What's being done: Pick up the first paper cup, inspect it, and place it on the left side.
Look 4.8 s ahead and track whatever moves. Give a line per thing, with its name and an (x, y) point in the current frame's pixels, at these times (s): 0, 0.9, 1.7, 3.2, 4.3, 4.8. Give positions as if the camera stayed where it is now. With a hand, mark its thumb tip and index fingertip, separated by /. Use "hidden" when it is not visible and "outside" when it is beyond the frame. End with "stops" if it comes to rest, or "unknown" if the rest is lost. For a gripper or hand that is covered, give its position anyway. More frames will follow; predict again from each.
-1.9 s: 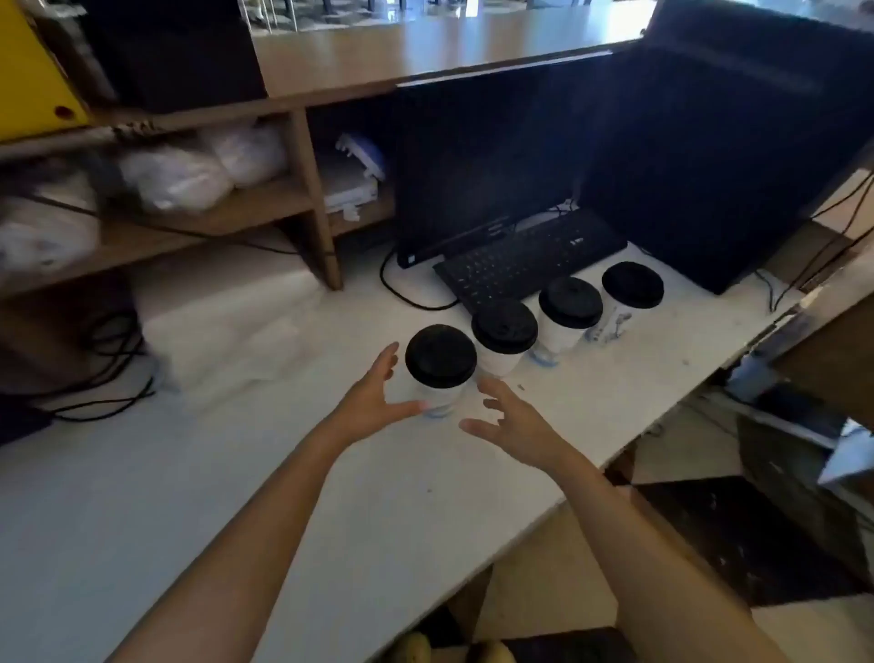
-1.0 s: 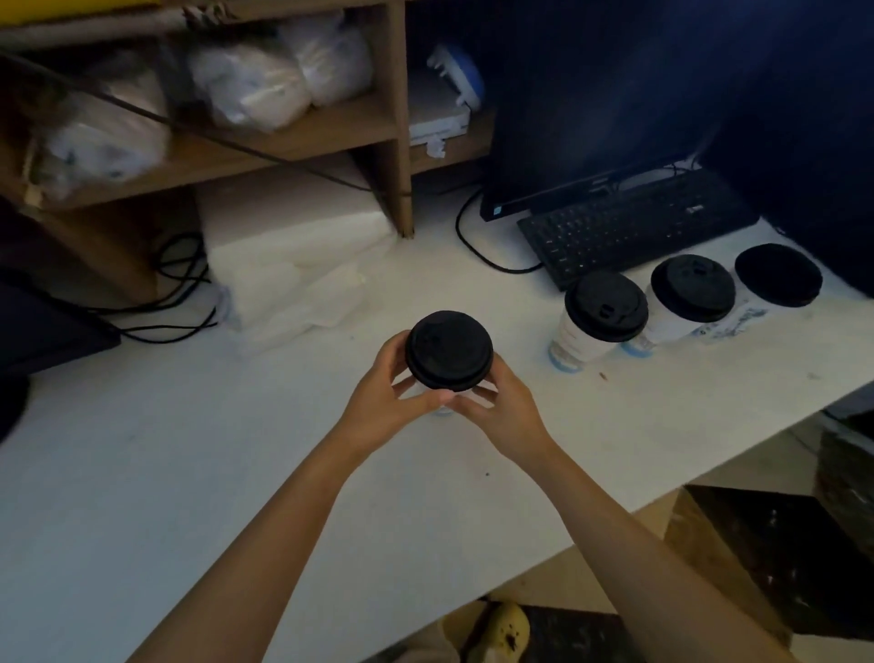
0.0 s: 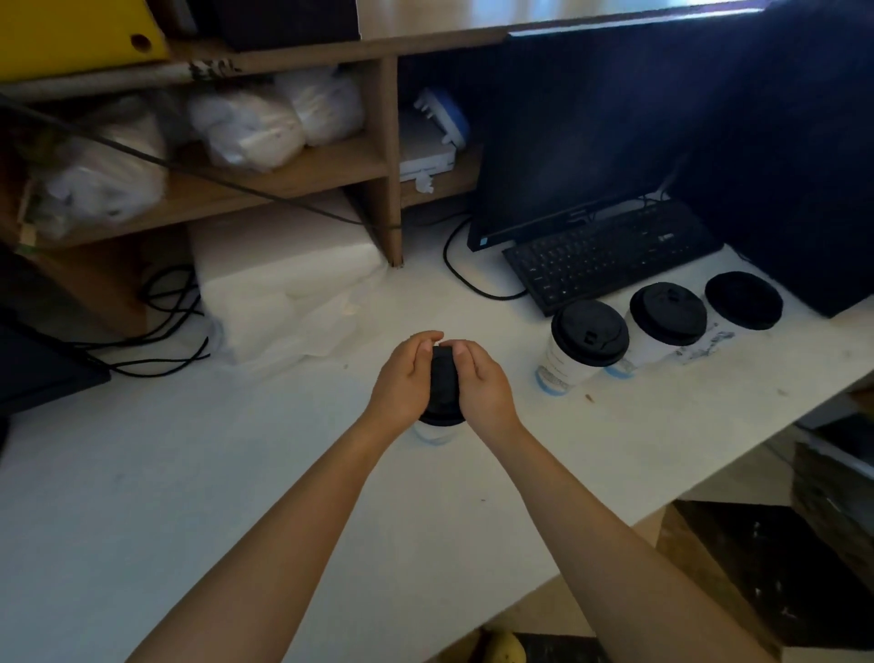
white paper cup with black lid: (441, 394) (438, 408) (443, 430) (422, 434) (444, 327) (416, 346)
left hand: (423, 339)/(440, 330) (430, 343)/(428, 341) (482, 370)/(474, 359) (457, 369)/(456, 345) (426, 356)/(380, 261) (314, 314)/(373, 284)
right hand: (460, 345)/(436, 347) (452, 351)/(434, 369) (425, 460)/(442, 396) (392, 456)/(415, 397) (532, 266)/(499, 277) (460, 362)/(473, 312)

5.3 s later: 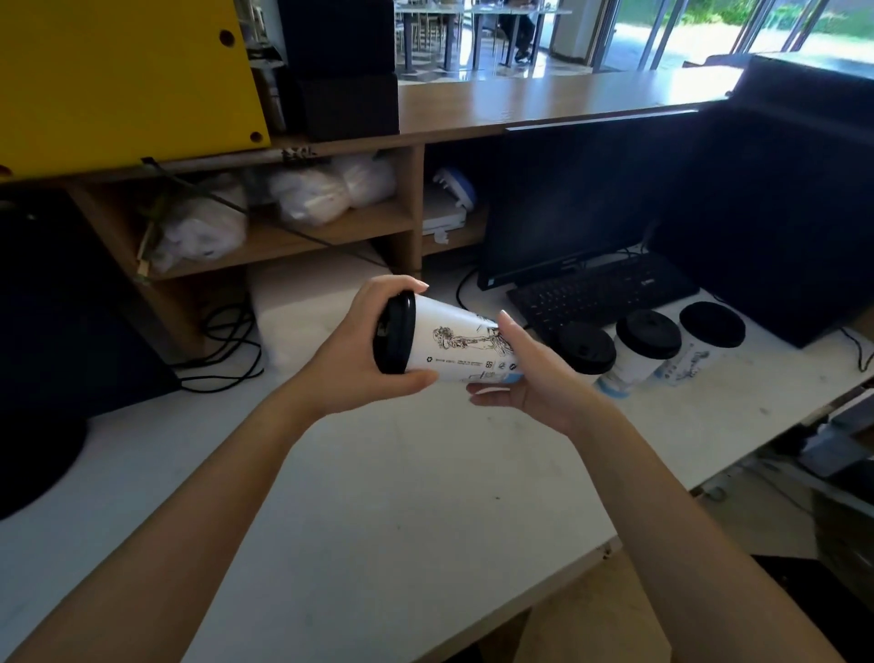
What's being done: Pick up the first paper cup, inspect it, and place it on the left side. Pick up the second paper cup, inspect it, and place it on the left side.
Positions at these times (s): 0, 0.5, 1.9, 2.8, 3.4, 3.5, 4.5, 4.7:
white paper cup with black lid: (445, 342) (460, 336) (456, 230) (449, 187) (437, 313) (436, 317) (431, 326) (431, 326)
left hand: (435, 371)/(423, 285) (446, 348)/(427, 295) (459, 283)/(441, 295) (460, 190)/(437, 161) (446, 332)/(426, 300) (442, 336)/(421, 305) (499, 395)/(479, 366) (555, 393)/(534, 343)
right hand: (495, 315)/(460, 345) (498, 337)/(483, 320) (444, 209)/(480, 178) (444, 228)/(452, 189) (431, 346)/(448, 311) (429, 352)/(445, 317) (529, 435)/(531, 421) (576, 412)/(595, 391)

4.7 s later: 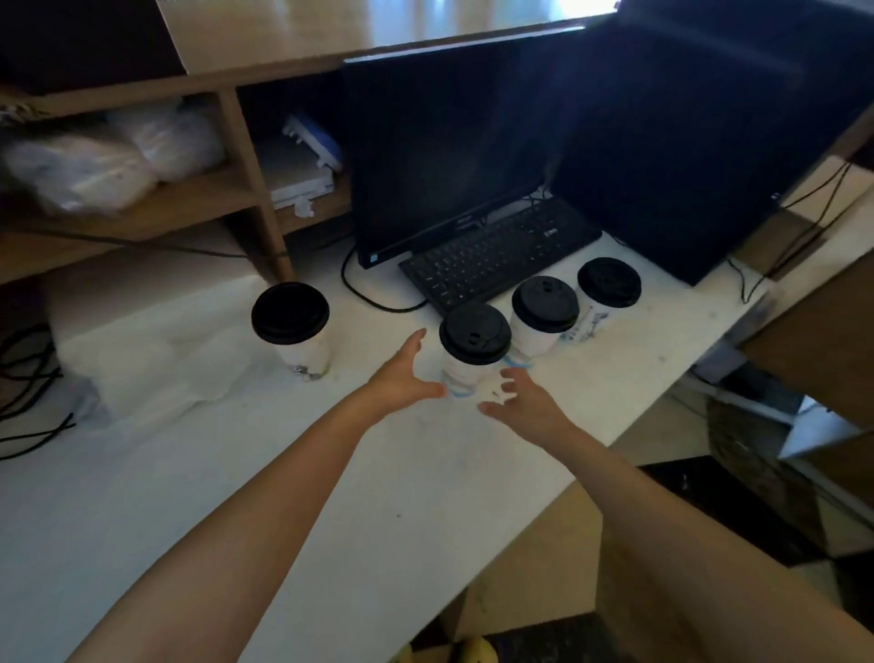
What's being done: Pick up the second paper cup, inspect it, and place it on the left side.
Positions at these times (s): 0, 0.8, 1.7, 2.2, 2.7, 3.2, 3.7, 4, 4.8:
white paper cup with black lid: (471, 349) (348, 414) (326, 450) (327, 446) (338, 451) (338, 451) (339, 476) (351, 485) (319, 349)
left hand: (450, 389)/(425, 330) (354, 441)/(317, 391) (268, 413)/(287, 403) (310, 391)/(315, 384) (301, 396)/(306, 391) (307, 400)/(321, 400) (363, 406)/(347, 369) (357, 410)/(350, 378) (343, 336)/(286, 271)
right hand: (476, 404)/(497, 373) (352, 447)/(356, 382) (310, 391)/(299, 401) (344, 396)/(330, 400) (342, 391)/(346, 392) (334, 384)/(327, 419) (371, 461)/(353, 446) (320, 524)/(327, 447) (328, 399)/(351, 317)

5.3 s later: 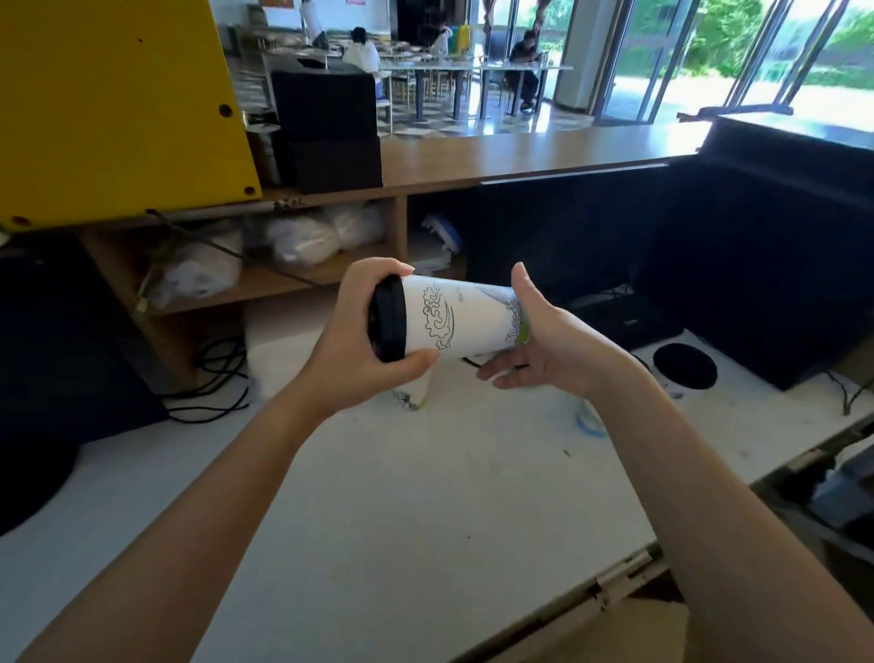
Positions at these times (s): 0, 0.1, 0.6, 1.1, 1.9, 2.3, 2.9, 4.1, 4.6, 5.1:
white paper cup with black lid: (448, 319) (447, 321) (434, 314) (439, 322) (434, 317) (436, 322) (460, 311) (492, 156) (466, 184) (484, 161)
left hand: (434, 353)/(410, 273) (436, 357)/(417, 272) (382, 285)/(411, 296) (426, 363)/(423, 270) (419, 334)/(401, 259) (421, 328)/(395, 226) (455, 322)/(420, 295) (497, 219)/(488, 197) (444, 203)/(498, 219) (503, 141)/(470, 119)
right hand: (507, 266)/(473, 321) (493, 267)/(468, 311) (465, 303)/(476, 260) (490, 285)/(451, 335) (488, 302)/(460, 316) (474, 309)/(463, 306) (501, 291)/(469, 290) (456, 128)/(490, 113) (455, 160)/(493, 144) (468, 224)/(482, 203)

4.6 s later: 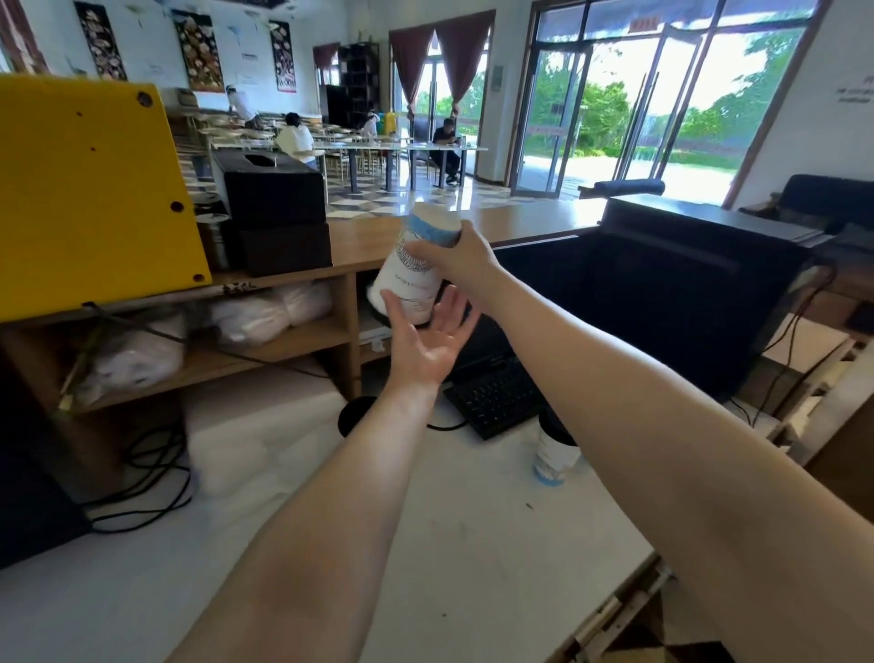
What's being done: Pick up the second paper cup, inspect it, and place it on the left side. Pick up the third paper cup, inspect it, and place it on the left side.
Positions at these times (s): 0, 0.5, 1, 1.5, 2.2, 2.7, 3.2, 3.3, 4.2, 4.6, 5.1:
white paper cup with black lid: (414, 265) (428, 246) (441, 251) (437, 400) (302, 491) stops
left hand: (395, 283)/(444, 293) (444, 233)/(412, 212) (463, 251)/(432, 222) (461, 410)/(419, 391) (328, 504)/(282, 481) (336, 528)/(310, 527) (529, 414)/(517, 419) (546, 395)/(536, 403) (559, 403)/(561, 421) (558, 406)/(553, 416) (564, 412)/(558, 425)
right hand: (403, 247)/(434, 231) (418, 300)/(429, 281) (424, 274)/(448, 244) (437, 433)/(444, 403) (304, 524)/(316, 488) (343, 526)/(349, 490) (587, 459)/(579, 467) (598, 428)/(588, 440) (587, 424)/(576, 428) (573, 422)/(560, 423) (575, 421)/(561, 425)

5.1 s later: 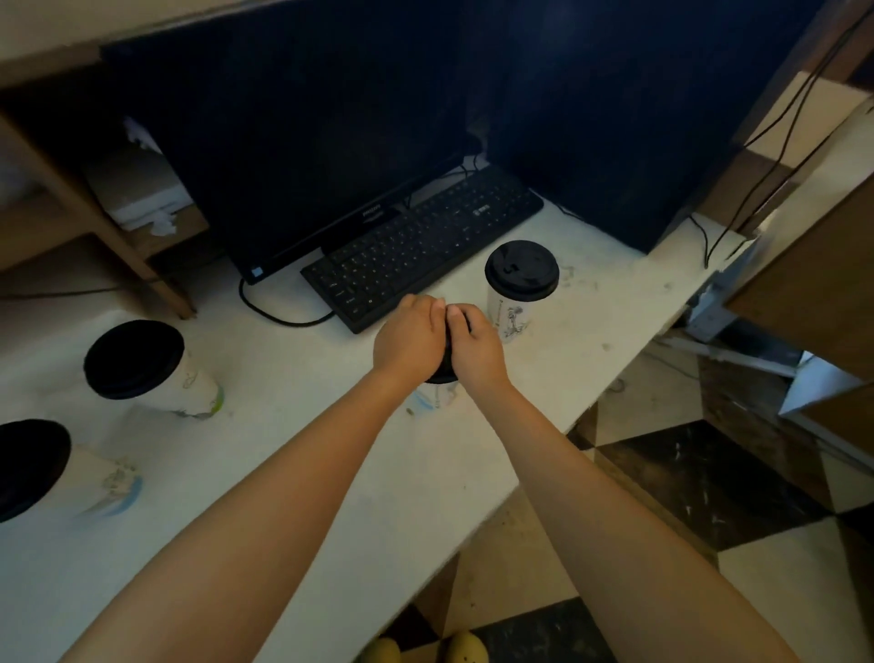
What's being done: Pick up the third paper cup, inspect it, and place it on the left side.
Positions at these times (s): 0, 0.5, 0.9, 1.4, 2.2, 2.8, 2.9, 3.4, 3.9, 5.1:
white paper cup with black lid: (441, 369) (436, 375) (442, 381) (438, 374) (448, 340) (458, 330) (454, 338) (457, 364) (439, 360) (437, 356)
left hand: (437, 296)/(438, 311) (472, 307)/(469, 297) (472, 322)/(463, 307) (483, 314)/(470, 294) (459, 346)/(459, 282) (404, 316)/(396, 277) (388, 315)/(422, 308) (442, 413)/(423, 321) (386, 333)/(405, 324) (397, 373)/(379, 297)
right hand: (454, 307)/(438, 312) (441, 410)/(452, 350) (416, 405)/(439, 341) (413, 401)/(442, 347) (501, 326)/(444, 350) (498, 331)/(502, 302) (486, 350)/(495, 302) (522, 320)/(471, 347) (467, 367)/(479, 324) (482, 356)/(469, 338)

